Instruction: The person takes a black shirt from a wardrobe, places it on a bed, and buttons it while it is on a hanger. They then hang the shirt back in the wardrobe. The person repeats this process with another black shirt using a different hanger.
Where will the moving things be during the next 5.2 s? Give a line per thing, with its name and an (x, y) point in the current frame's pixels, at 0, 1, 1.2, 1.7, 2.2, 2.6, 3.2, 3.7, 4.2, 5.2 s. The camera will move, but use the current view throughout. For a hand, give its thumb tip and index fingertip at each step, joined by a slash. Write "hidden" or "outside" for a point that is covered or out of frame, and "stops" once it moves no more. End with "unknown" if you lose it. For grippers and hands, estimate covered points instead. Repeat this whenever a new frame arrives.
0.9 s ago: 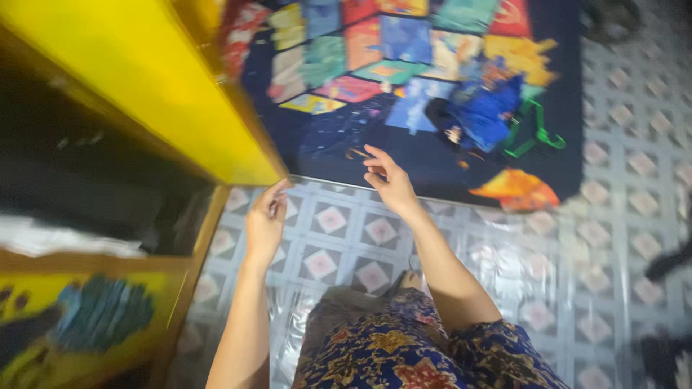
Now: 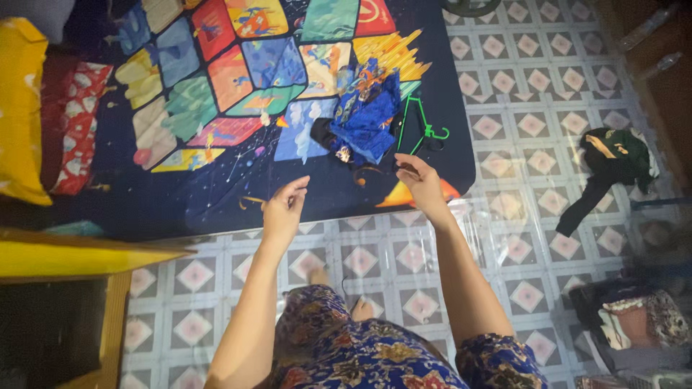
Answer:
blue patterned shirt: (365, 113) (365, 113) (356, 111) (368, 110) (367, 105) (370, 107) (351, 129) (340, 124) (339, 129) (319, 134)
black plastic hanger: (416, 140) (416, 140) (416, 140) (416, 140) (416, 140) (416, 140) (416, 140) (416, 140) (412, 145) (404, 153)
left hand: (303, 192)/(305, 178) (331, 84)/(333, 79) (326, 86)/(329, 82) (334, 87)/(337, 82) (333, 88)/(337, 77) (352, 110)/(356, 70) (339, 66)/(339, 61) (317, 68)/(314, 55) (322, 76)/(318, 79) (318, 72)/(318, 74)
right hand: (399, 174)/(397, 159) (388, 117)/(390, 111) (384, 132)/(395, 117) (385, 126)/(388, 121) (384, 81)/(387, 75) (376, 70)/(376, 65) (380, 94)/(385, 87) (395, 62)/(389, 58) (391, 93)/(393, 80) (403, 163)/(409, 164)

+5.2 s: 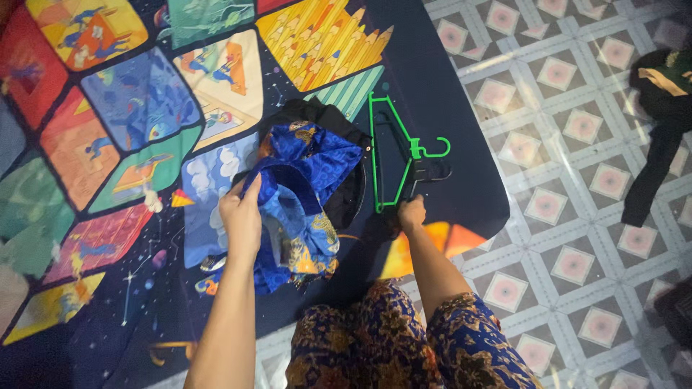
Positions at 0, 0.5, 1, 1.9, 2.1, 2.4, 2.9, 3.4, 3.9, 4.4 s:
blue patterned shirt: (294, 200) (295, 211) (285, 209) (242, 214) (241, 224) (231, 265) (203, 285) (246, 242) (222, 269) (246, 281)
black plastic hanger: (398, 173) (387, 150) (345, 144) (305, 152) (306, 153) (299, 151) (245, 149) (287, 144) (248, 172) (232, 175)
left hand: (259, 179)/(261, 174) (254, 183)/(249, 180) (227, 169)/(219, 172) (264, 268)/(272, 239) (226, 250)/(228, 231) (218, 234)/(221, 222) (163, 241)/(156, 229) (192, 250)/(181, 236) (153, 270)/(140, 258) (135, 279)/(121, 270)
right hand: (403, 201)/(410, 198) (388, 194)/(394, 185) (361, 169)/(365, 176) (304, 194)/(295, 191) (306, 192)/(294, 185) (300, 200)/(285, 193) (325, 194)/(313, 188) (257, 225)/(245, 216) (282, 188)/(271, 189) (292, 207)/(278, 178)

